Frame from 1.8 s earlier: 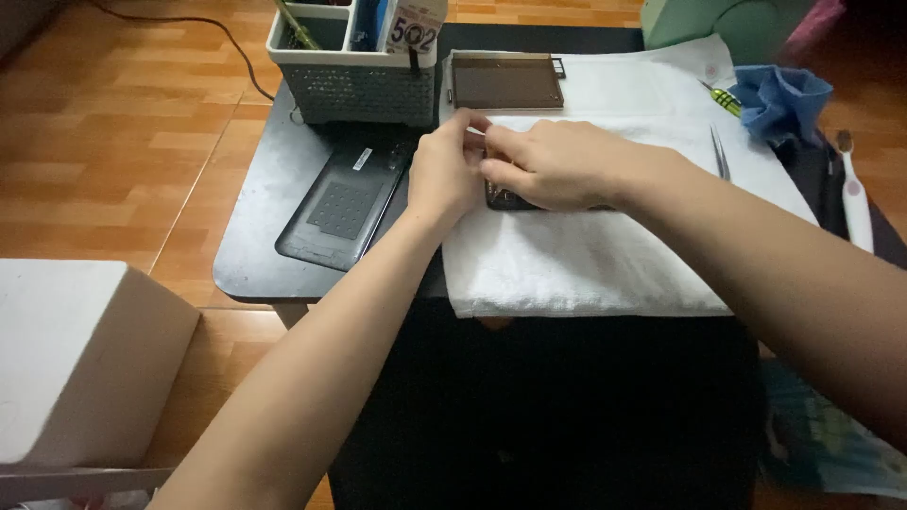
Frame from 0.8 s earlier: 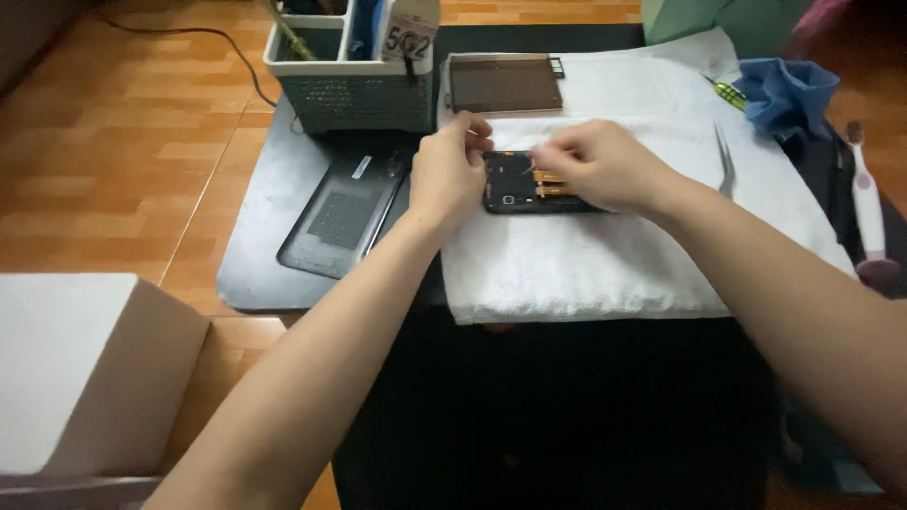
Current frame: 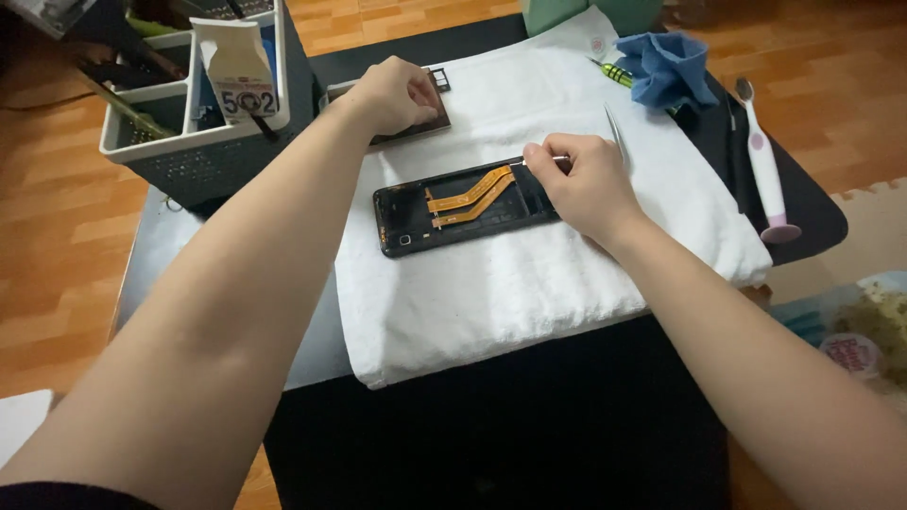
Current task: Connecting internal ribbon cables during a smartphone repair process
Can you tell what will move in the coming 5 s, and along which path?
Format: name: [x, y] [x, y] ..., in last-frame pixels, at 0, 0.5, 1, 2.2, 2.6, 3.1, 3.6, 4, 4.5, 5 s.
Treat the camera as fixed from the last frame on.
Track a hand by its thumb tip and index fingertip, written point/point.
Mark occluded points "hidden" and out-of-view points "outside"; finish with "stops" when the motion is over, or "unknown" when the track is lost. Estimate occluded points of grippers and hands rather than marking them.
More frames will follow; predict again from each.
small metal screwdriver: [546, 157] [541, 152] [519, 137] [455, 144] [451, 140] [442, 145] [441, 142] [458, 130] stops
left hand: [434, 116]/[435, 111] [400, 94]/[410, 95] [386, 162]/[389, 160] [422, 160]/[413, 139] [415, 150]/[394, 129] [416, 136]/[392, 132] [420, 137]/[395, 140] [428, 135]/[404, 133] [425, 150]/[419, 152] [428, 154]/[415, 146]
right hand: [529, 144]/[555, 186] [521, 142]/[546, 181] [499, 142]/[527, 140] [451, 123]/[442, 143] [446, 123]/[439, 136] [444, 118]/[426, 144] [449, 110]/[432, 139] [458, 98]/[445, 126] [459, 102]/[456, 131] [450, 107]/[454, 132]

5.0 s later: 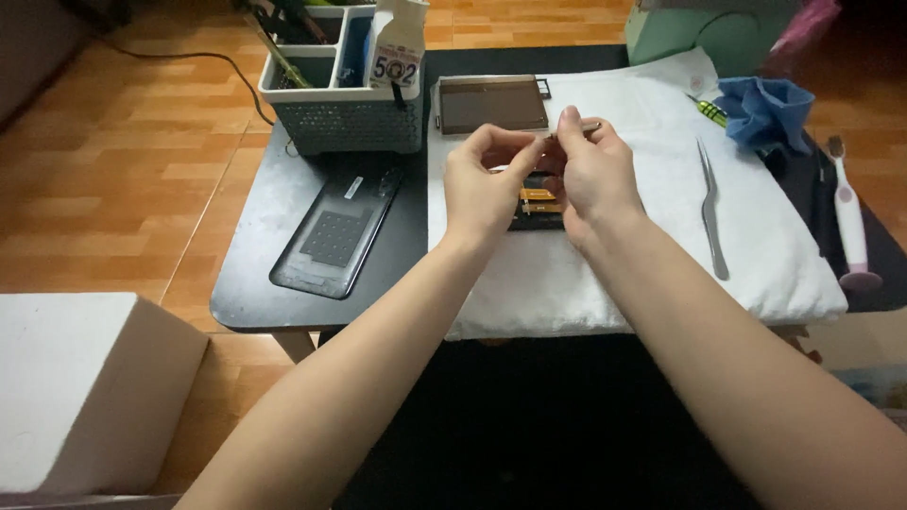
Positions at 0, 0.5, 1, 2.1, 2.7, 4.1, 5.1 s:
small metal screwdriver: [572, 132] [558, 131] [534, 178] [531, 186] stops
left hand: [546, 141]/[534, 134] [539, 158]/[529, 150] [473, 188]/[500, 156] [463, 183]/[491, 160] stops
right hand: [570, 106]/[567, 130] [555, 106]/[550, 134] [508, 172]/[521, 195] [513, 187]/[523, 204] [513, 185]/[522, 201] [511, 190]/[523, 209] [513, 188]/[528, 208]

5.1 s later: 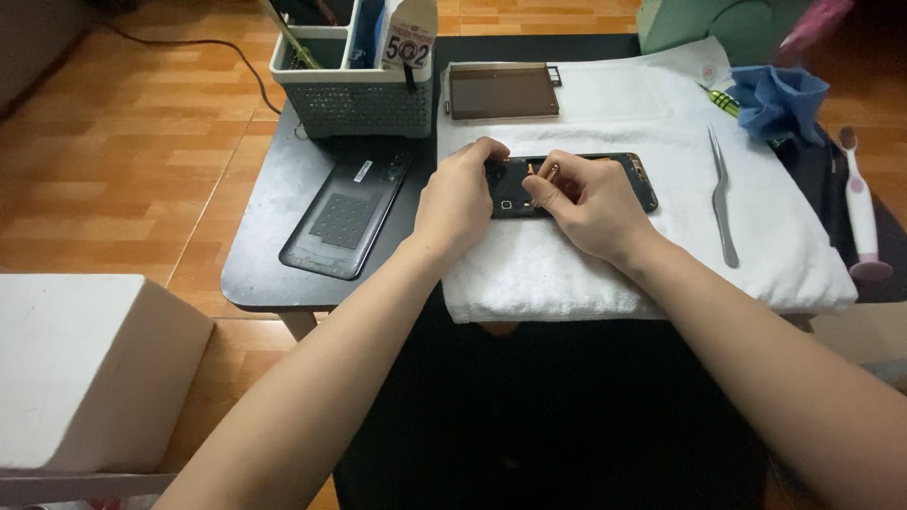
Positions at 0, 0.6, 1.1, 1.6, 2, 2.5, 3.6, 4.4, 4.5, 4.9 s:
left hand: [475, 173]/[503, 152] [473, 173]/[503, 153] [474, 172]/[501, 152] [533, 214]/[543, 144] [526, 204]/[540, 135] [521, 201]/[535, 147] [480, 167]/[497, 153] [477, 168]/[496, 151] [477, 167]/[495, 153] [469, 166]/[495, 152]
right hand: [525, 177]/[539, 199] [518, 184]/[539, 202] [516, 183]/[548, 208] [511, 179]/[553, 212] [516, 195]/[547, 193] [533, 191]/[537, 186] [518, 194]/[540, 198] [524, 191]/[565, 203] [526, 188]/[551, 197] [527, 193]/[540, 186]

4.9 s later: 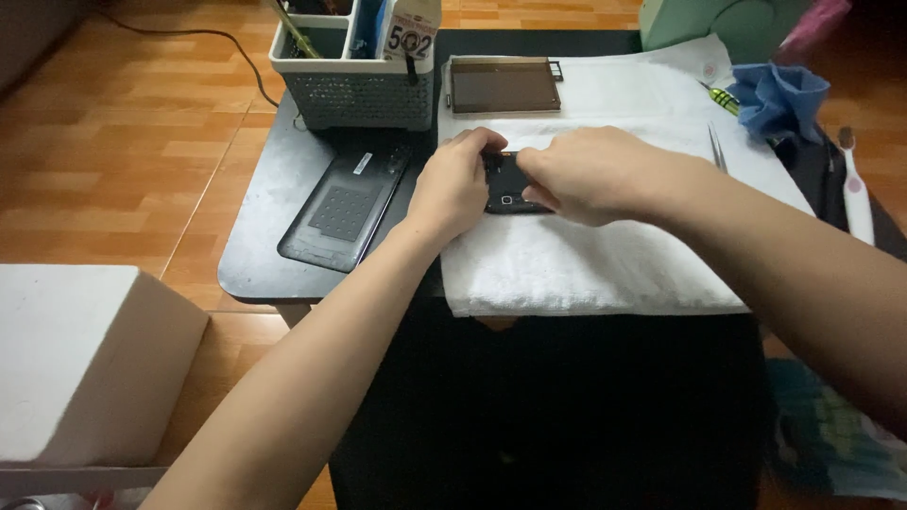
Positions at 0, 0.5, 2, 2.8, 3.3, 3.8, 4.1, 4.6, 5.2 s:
left hand: [473, 159]/[499, 144] [472, 160]/[499, 146] [538, 94]/[550, 102] [531, 98]/[550, 110] [532, 101]/[554, 110] [538, 99]/[553, 108] [530, 109]/[555, 109] [533, 103]/[556, 111] [522, 118]/[554, 107]
right hand: [531, 186]/[544, 180] [529, 192]/[556, 190] [659, 147]/[661, 166] [658, 153]/[657, 172] stops

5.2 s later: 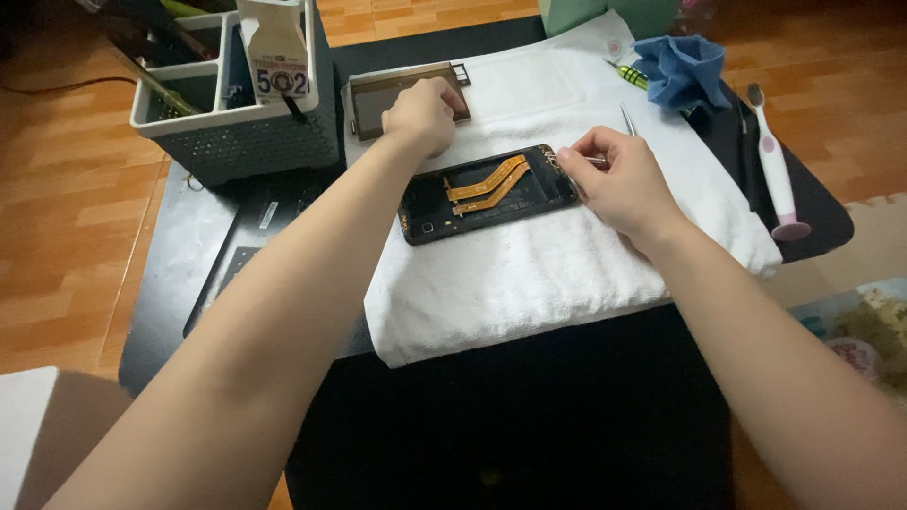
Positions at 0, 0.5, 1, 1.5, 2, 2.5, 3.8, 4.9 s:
small metal screwdriver: [587, 159] [586, 158] [586, 159] [586, 160] [587, 157] [586, 159] [580, 139] [551, 124]
left hand: [429, 130]/[460, 113] [428, 123]/[463, 114] [435, 124]/[466, 112] [438, 126]/[465, 116] [436, 118]/[465, 115] [445, 111]/[453, 108] [454, 133]/[457, 133] [527, 165]/[522, 159]
right hand: [560, 152]/[566, 172] [559, 152]/[565, 172] [559, 151]/[565, 173] [560, 151]/[565, 170] [559, 151]/[565, 170] [560, 151]/[563, 163] [570, 142]/[573, 143] [536, 111]/[539, 129]

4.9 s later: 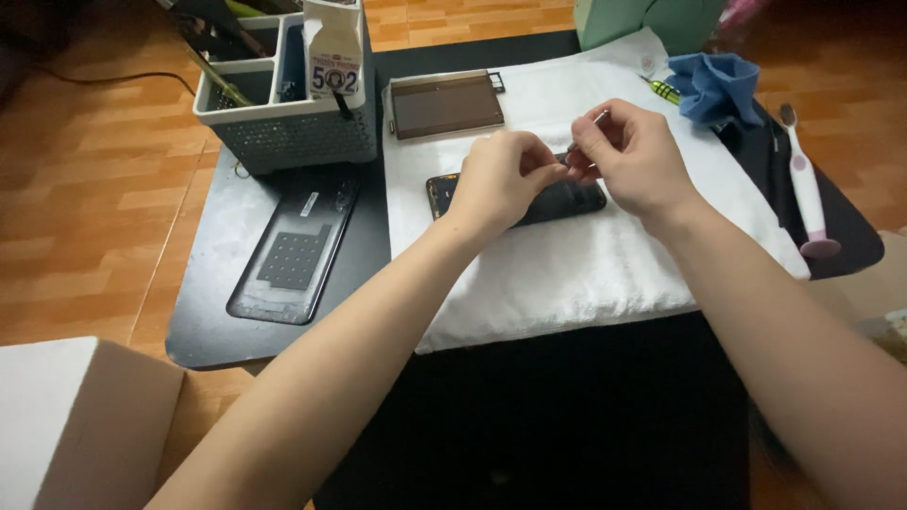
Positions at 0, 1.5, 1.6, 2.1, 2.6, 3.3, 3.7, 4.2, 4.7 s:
small metal screwdriver: [587, 133] [617, 128] [621, 126] [615, 136] [591, 145] [590, 139] [613, 139] [619, 127] [620, 129]
left hand: [560, 171]/[555, 166] [589, 155]/[586, 151] [599, 152]/[585, 151] [546, 148]/[549, 145] [549, 152]/[547, 156] [552, 150]/[548, 155] [551, 151]/[548, 156] [557, 155]/[554, 146] [599, 137]/[587, 148]
right hand: [573, 120]/[574, 138] [608, 110]/[599, 136] [609, 105]/[602, 131] [600, 129]/[607, 150] [581, 140]/[586, 159] [571, 139]/[615, 157] [577, 130]/[602, 171] [588, 122]/[614, 152] [602, 105]/[615, 133]

